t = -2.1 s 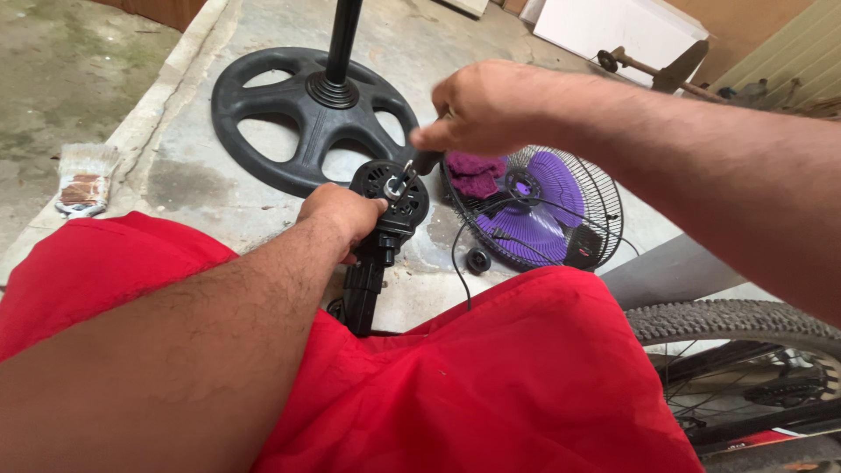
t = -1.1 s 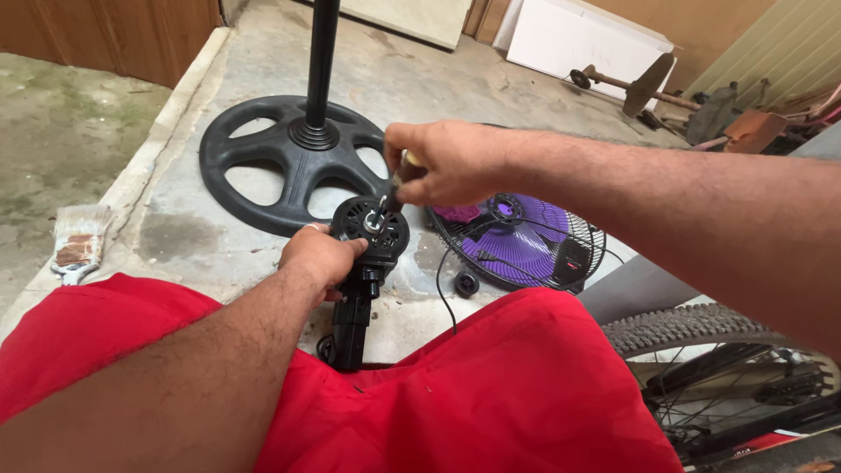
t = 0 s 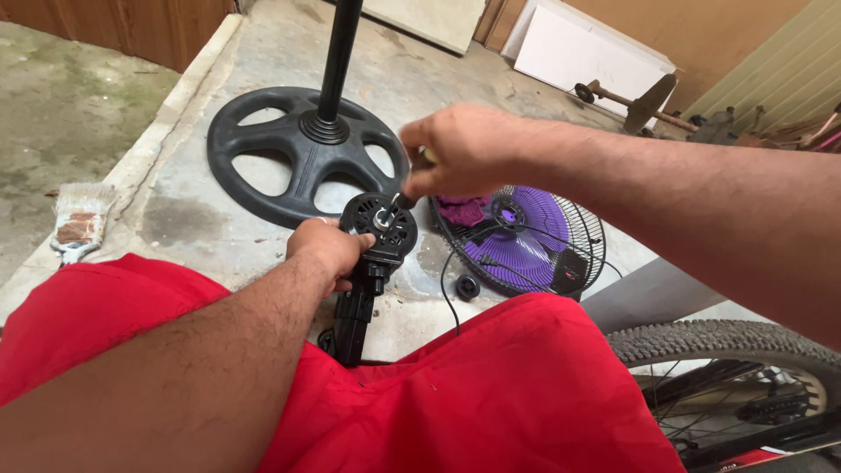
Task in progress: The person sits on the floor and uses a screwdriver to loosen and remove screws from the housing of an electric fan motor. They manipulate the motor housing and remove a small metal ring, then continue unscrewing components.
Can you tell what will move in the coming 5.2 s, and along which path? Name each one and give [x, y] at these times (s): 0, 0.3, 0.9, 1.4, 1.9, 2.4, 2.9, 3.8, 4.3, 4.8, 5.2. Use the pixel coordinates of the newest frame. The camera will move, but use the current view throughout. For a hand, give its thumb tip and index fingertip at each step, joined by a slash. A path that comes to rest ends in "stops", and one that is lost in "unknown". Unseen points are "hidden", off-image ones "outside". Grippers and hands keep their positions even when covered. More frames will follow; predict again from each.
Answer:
black-handled screwdriver: [409, 197] [409, 193] [409, 200] [417, 195] [411, 207] [415, 200] [417, 202] [437, 210] [413, 203] stops
left hand: [372, 240]/[359, 241] [371, 240]/[357, 241] [372, 245]/[353, 243] [374, 245]/[346, 238] [377, 248]/[349, 240] [378, 247]/[349, 240] [377, 247]/[344, 236] [387, 245]/[347, 234] [384, 249]/[356, 237] [385, 254]/[352, 233] [362, 217]/[347, 231]
right hand: [409, 194]/[421, 173] [417, 190]/[423, 171] [417, 215]/[416, 179] [427, 192]/[438, 178] [410, 200]/[443, 183] [415, 210]/[431, 174] [434, 198]/[436, 181] [453, 219]/[454, 188] [404, 190]/[429, 176] [429, 201]/[424, 183] [439, 200]/[417, 182]

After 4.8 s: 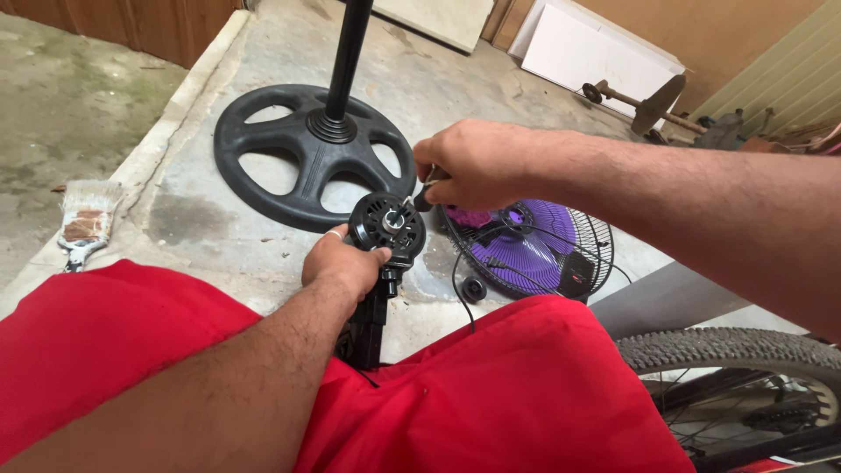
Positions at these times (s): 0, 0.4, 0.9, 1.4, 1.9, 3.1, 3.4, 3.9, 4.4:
black fan motor housing: [388, 226] [393, 225] [392, 227] [388, 228] [389, 227] [410, 219] stops
black-handled screwdriver: [423, 200] [424, 196] [424, 203] [424, 203] [418, 200] [529, 195] [543, 215] [538, 215] hidden
left hand: [389, 252]/[357, 230] [367, 214]/[352, 228] [362, 213]/[345, 235] [361, 213]/[341, 233] [362, 211]/[341, 236] [290, 215]/[281, 224] [273, 247]/[259, 240] [263, 242]/[257, 238] [323, 169]/[329, 173]
right hand: [436, 200]/[431, 182] [447, 200]/[424, 181] [438, 215]/[433, 192] [426, 204]/[446, 189] [413, 201]/[428, 177] [545, 199]/[539, 204] [567, 226]/[557, 232] [559, 222]/[550, 229] [454, 196]/[447, 197]

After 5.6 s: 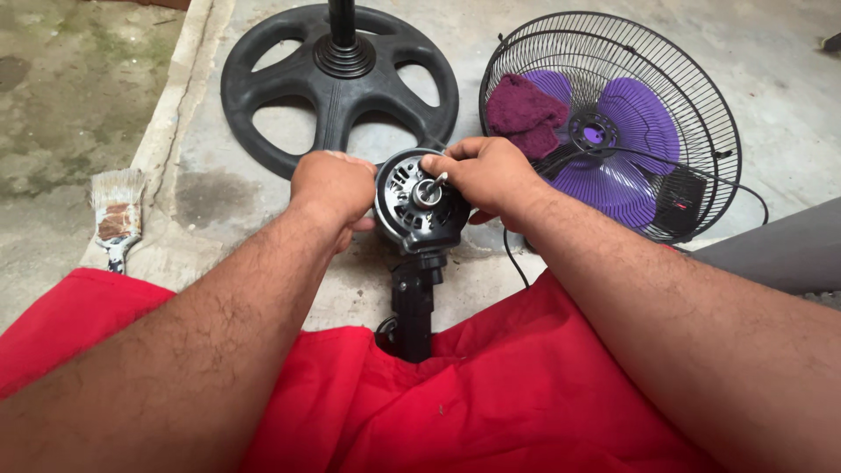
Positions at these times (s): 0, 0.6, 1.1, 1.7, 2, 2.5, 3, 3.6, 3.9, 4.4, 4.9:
black-handled screwdriver: hidden [453, 143] [475, 93] [449, 66] [442, 64] [435, 67] [439, 50] [452, 78] [430, 94] [421, 99] [404, 100]
small metal screw: hidden hidden hidden [366, 73] [366, 71] [367, 74] [372, 75] [409, 141] [408, 160] stops
left hand: [368, 170]/[375, 181] [368, 182]/[368, 184] [348, 113]/[354, 116] [352, 70]/[358, 70] [349, 72]/[359, 71] [352, 73]/[358, 73] [361, 74]/[368, 75] [406, 152]/[409, 141] [397, 170]/[403, 155] [389, 163]/[404, 158] [389, 165]/[404, 161]
right hand: [424, 162]/[436, 174] [460, 159]/[449, 132] [496, 111]/[497, 84] [485, 83]/[480, 39] [479, 82]/[475, 36] [465, 79]/[462, 35] [489, 71]/[455, 23] [491, 77]/[462, 38] [460, 90]/[426, 59] [453, 87]/[419, 64] [430, 82]/[396, 73]

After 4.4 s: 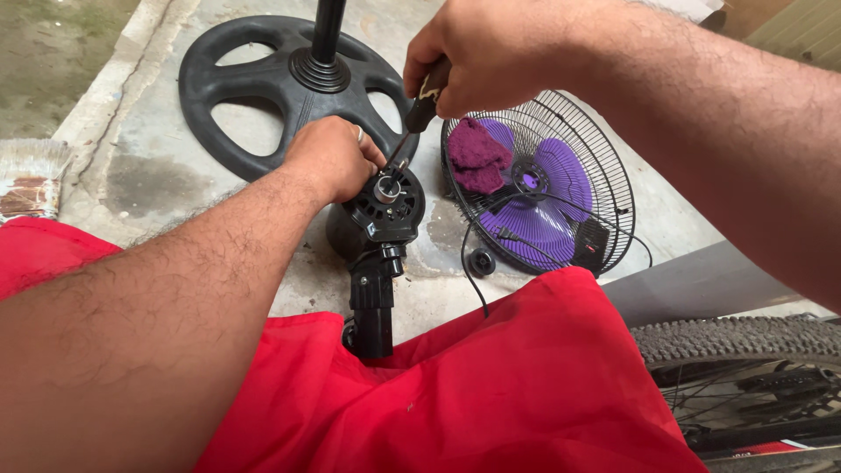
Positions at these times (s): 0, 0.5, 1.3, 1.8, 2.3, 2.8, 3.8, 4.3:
black fan motor housing: [380, 206] [379, 208] [379, 204] [381, 204] [381, 203] [380, 205] [385, 208] [396, 221]
black-handled screwdriver: [419, 116] [401, 114] [406, 116] [406, 115] [404, 113] [414, 113] [426, 112] [466, 155]
left hand: [366, 171]/[380, 169] [365, 173]/[379, 172] [369, 170]/[377, 168] [369, 171]/[379, 167] [371, 171]/[380, 166] [372, 173]/[382, 166] [377, 183]/[375, 158] [397, 200]/[392, 168]
right hand: [451, 111]/[422, 86] [429, 103]/[397, 89] [412, 98]/[415, 79] [401, 119]/[404, 63] [424, 108]/[404, 76] [429, 96]/[447, 70] [436, 94]/[432, 70] [477, 127]/[481, 125]

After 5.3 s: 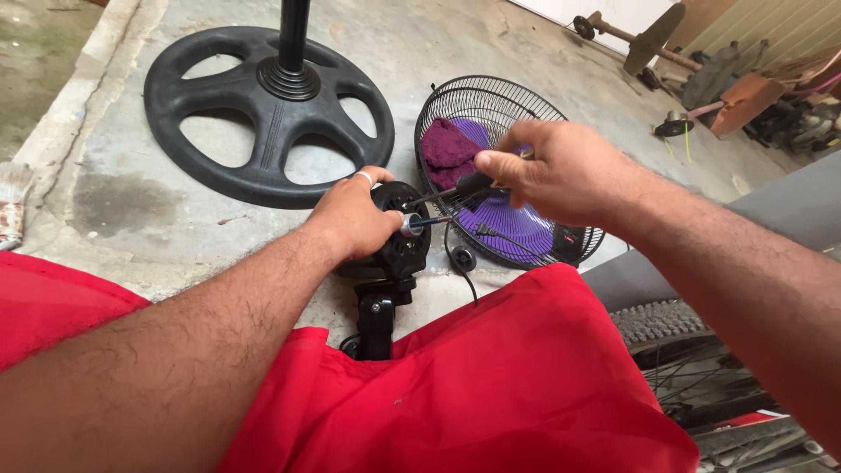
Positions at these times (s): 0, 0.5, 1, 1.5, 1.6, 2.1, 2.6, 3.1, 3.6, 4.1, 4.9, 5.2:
right hand: [482, 175]/[507, 161] [485, 190]/[492, 157] [510, 178]/[528, 194] [493, 187]/[506, 163] [490, 190]/[497, 157] [506, 171]/[527, 182] [478, 182]/[495, 153] [486, 174]/[507, 169] [488, 179]/[508, 161] [484, 207]/[498, 174] [487, 209]/[491, 174] [477, 186]/[489, 186]

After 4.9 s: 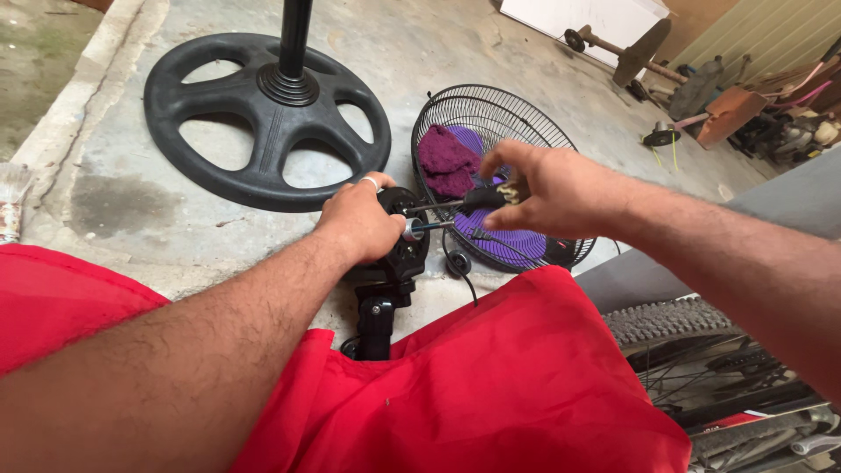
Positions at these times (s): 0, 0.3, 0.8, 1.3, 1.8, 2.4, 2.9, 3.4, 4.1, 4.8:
black fan motor housing: [390, 238] [390, 240] [389, 241] [389, 242] [388, 241] [386, 237] [385, 232] [348, 208] [343, 203] [343, 203]
black-handled screwdriver: [480, 198] [470, 198] [468, 203] [466, 198] [470, 202] [475, 201] [498, 174] [596, 227] [585, 225] [583, 230]
left hand: [400, 224]/[386, 187] [401, 227]/[385, 190] [397, 224]/[390, 193] [396, 226]/[393, 201] [395, 226]/[391, 196] [394, 221]/[383, 189] [390, 220]/[385, 186] [337, 190]/[343, 168] [264, 238]/[262, 228] [265, 164]/[266, 174]
right hand: [488, 216]/[491, 182] [479, 193]/[490, 194] [470, 208]/[486, 195] [462, 185]/[482, 194] [474, 209]/[478, 197] [466, 224]/[479, 197] [500, 173]/[515, 171] [597, 236]/[585, 249] [576, 235]/[572, 235] [575, 237]/[571, 235]

